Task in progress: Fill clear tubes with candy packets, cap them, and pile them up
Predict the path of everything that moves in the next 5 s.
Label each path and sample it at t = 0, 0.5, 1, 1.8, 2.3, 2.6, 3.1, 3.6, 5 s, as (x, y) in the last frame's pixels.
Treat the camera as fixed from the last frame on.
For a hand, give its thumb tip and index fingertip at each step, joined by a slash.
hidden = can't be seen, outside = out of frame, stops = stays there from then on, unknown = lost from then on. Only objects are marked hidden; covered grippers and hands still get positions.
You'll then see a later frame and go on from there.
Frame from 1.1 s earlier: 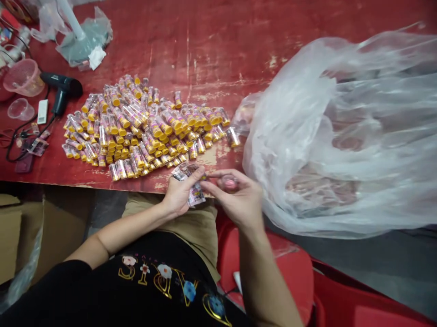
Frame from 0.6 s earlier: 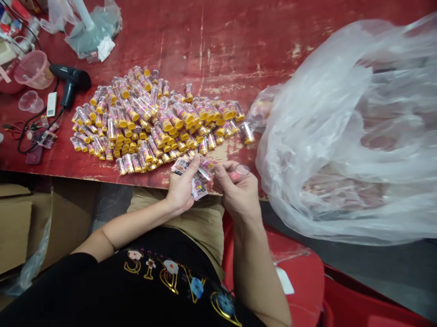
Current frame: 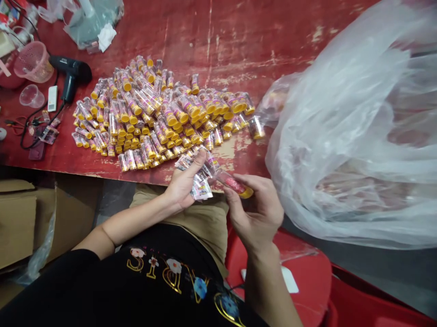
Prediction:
stack of printed label sleeves: (196, 177) (197, 182) (198, 184) (201, 187) (203, 191) (204, 189) (206, 188) (192, 185) (197, 178)
clear tube with yellow cap: (236, 185) (239, 189) (242, 189) (248, 193) (227, 182) (228, 180) (229, 178) (233, 143) (233, 143)
left hand: (213, 150)/(207, 156) (215, 152)/(208, 160) (218, 159)/(212, 163) (221, 164)/(217, 169) (233, 174)/(220, 177) (236, 175)/(219, 164) (237, 171)/(222, 163) (202, 167)/(204, 164) (216, 151)/(214, 157)
right hand: (225, 189)/(232, 179) (229, 193)/(239, 184) (238, 197)/(249, 184) (243, 200)/(260, 188) (234, 198)/(243, 183) (238, 196)/(244, 184) (241, 192)/(244, 184) (308, 141)/(304, 130) (211, 168)/(214, 164)

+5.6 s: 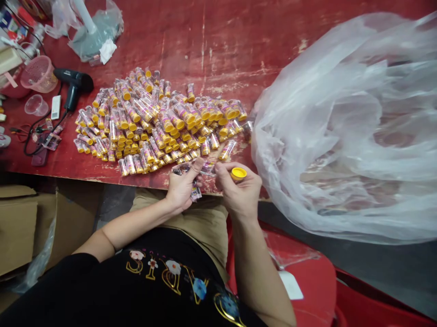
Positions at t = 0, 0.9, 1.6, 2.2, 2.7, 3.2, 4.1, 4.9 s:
stack of printed label sleeves: (190, 182) (194, 188) (202, 188) (202, 192) (194, 183) (198, 183) (193, 179) (191, 179)
large translucent plastic bag: (352, 132) (352, 132) (352, 132) (352, 132) (352, 132) outside (331, 133) (331, 133)
clear tube with yellow cap: (238, 175) (242, 185) (225, 178) (248, 156) (235, 149) stops
clear tube with yellow cap: hidden hidden hidden hidden hidden hidden (250, 183) (240, 187)
left hand: (212, 157)/(198, 167) (212, 157)/(205, 169) (235, 180)/(222, 189) (214, 166)/(217, 170) (209, 167)/(207, 169) (212, 159)/(207, 168) (218, 162)/(199, 163) (208, 153)/(195, 150)
right hand: (213, 164)/(214, 172) (242, 192)/(253, 177) (229, 189)/(237, 180) (252, 164)/(252, 162) (335, 98)/(309, 111) (312, 77)/(317, 88) (222, 165)/(221, 169) (228, 189)/(248, 168)

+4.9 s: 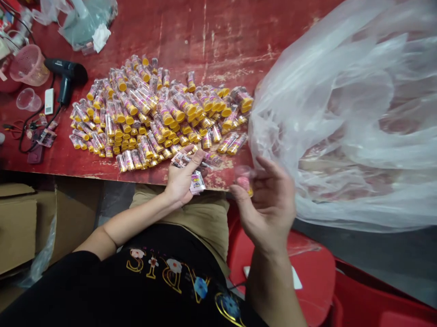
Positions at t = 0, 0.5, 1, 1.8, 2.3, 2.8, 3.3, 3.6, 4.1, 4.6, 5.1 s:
stack of printed label sleeves: (192, 174) (198, 180) (203, 181) (188, 177) (196, 178) (191, 185) (209, 179) (193, 179) (195, 184) (200, 186) (196, 185)
large translucent plastic bag: (352, 118) (352, 118) (352, 118) (352, 118) (343, 121) (333, 124) (324, 128) stops
clear tube with yellow cap: (244, 183) (231, 173) (232, 173) (236, 128) stops
clear tube with yellow cap: hidden hidden hidden hidden hidden hidden (276, 171) (249, 173) (260, 178) (261, 188) (240, 189)
left hand: (209, 147)/(195, 144) (223, 157)/(208, 144) (233, 169)/(221, 154) (201, 158)/(199, 157) (213, 155)/(202, 160) (209, 161)/(200, 165) (233, 154)/(222, 158) (213, 153)/(204, 164) (210, 155)/(205, 164) (211, 158)/(210, 170) (220, 168)/(211, 169)
right hand: (231, 184)/(252, 162) (235, 195)/(238, 170) (239, 186)/(247, 174) (311, 107)/(307, 100) unknown

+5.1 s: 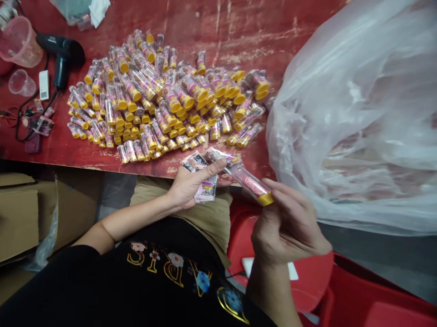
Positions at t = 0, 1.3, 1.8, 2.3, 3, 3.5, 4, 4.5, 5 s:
stack of printed label sleeves: (203, 179) (207, 180) (192, 174) (197, 175) (205, 170) (195, 163) (200, 171) (202, 171) (204, 171)
clear tube with yellow cap: (251, 183) (263, 124) hidden hidden hidden hidden hidden hidden hidden
clear tube with yellow cap: hidden hidden hidden hidden (265, 163) (257, 162) (285, 165) (252, 174) (238, 167)
left hand: (232, 161)/(219, 161) (219, 158)/(222, 152) (202, 153)/(206, 151) (215, 149)/(211, 155) (231, 148)/(219, 149) (221, 140)/(206, 153) (225, 140)/(206, 158) (232, 147)/(213, 157) (246, 163)/(229, 155)
right hand: (257, 201)/(272, 192) (265, 137)/(266, 132) outside/(403, 38) outside (230, 152)/(228, 152) (230, 149)/(229, 154) (288, 174)/(286, 156) (252, 189)/(266, 174) (240, 184)/(258, 166)

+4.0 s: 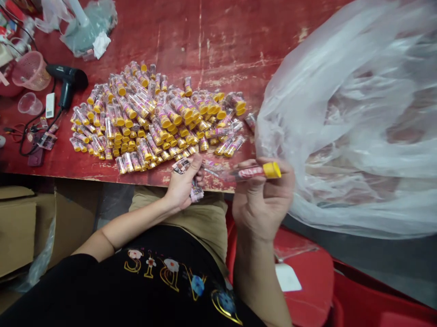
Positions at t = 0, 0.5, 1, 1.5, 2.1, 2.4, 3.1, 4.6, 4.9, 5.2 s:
stack of printed label sleeves: (191, 179) (193, 178) (194, 178) (196, 179) (187, 177) (186, 178) (190, 181) (196, 190) (190, 182) (200, 183)
large translucent plastic bag: (354, 123) (354, 123) (354, 123) (354, 123) (354, 123) (354, 123) (354, 123) (354, 123) (354, 123) (346, 128)
clear tube with yellow cap: (258, 172) (236, 181) (223, 174) (224, 174) (223, 186) (217, 187) (221, 191) (247, 136) hidden hidden
left hand: (209, 152)/(197, 168) (215, 157)/(203, 167) (226, 170)/(215, 165) (227, 171)/(219, 174) (194, 143)/(195, 153) (192, 144)/(195, 153) (199, 150)/(202, 159) (202, 172)/(202, 163) (198, 165)/(201, 161) (217, 159)/(210, 167)
right hand: (260, 178)/(260, 164) (238, 194)/(247, 180) (227, 190)/(239, 173) (228, 189)/(240, 179) (229, 197)/(237, 193) (223, 198)/(233, 193) (229, 201)/(238, 196) (241, 144)/(240, 143) (313, 119)/(310, 110) unknown

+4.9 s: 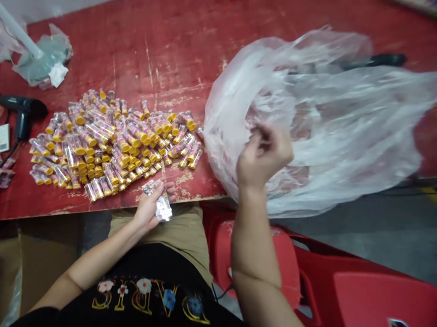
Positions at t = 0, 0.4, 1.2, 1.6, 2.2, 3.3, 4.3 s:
stack of printed label sleeves: (160, 202) (167, 203) (174, 199) (156, 200) (157, 199) (161, 203) (165, 207)
large translucent plastic bag: (314, 125) (296, 134) (235, 163) stops
clear tube with yellow cap: hidden hidden (249, 166) (198, 193) (192, 196) (187, 204) (179, 192)
left hand: (164, 183)/(167, 179) (177, 177)/(174, 186) (183, 173)/(177, 180) (167, 178)/(164, 182) (166, 174)/(163, 181) (172, 181)/(168, 185) (181, 192)/(178, 194)

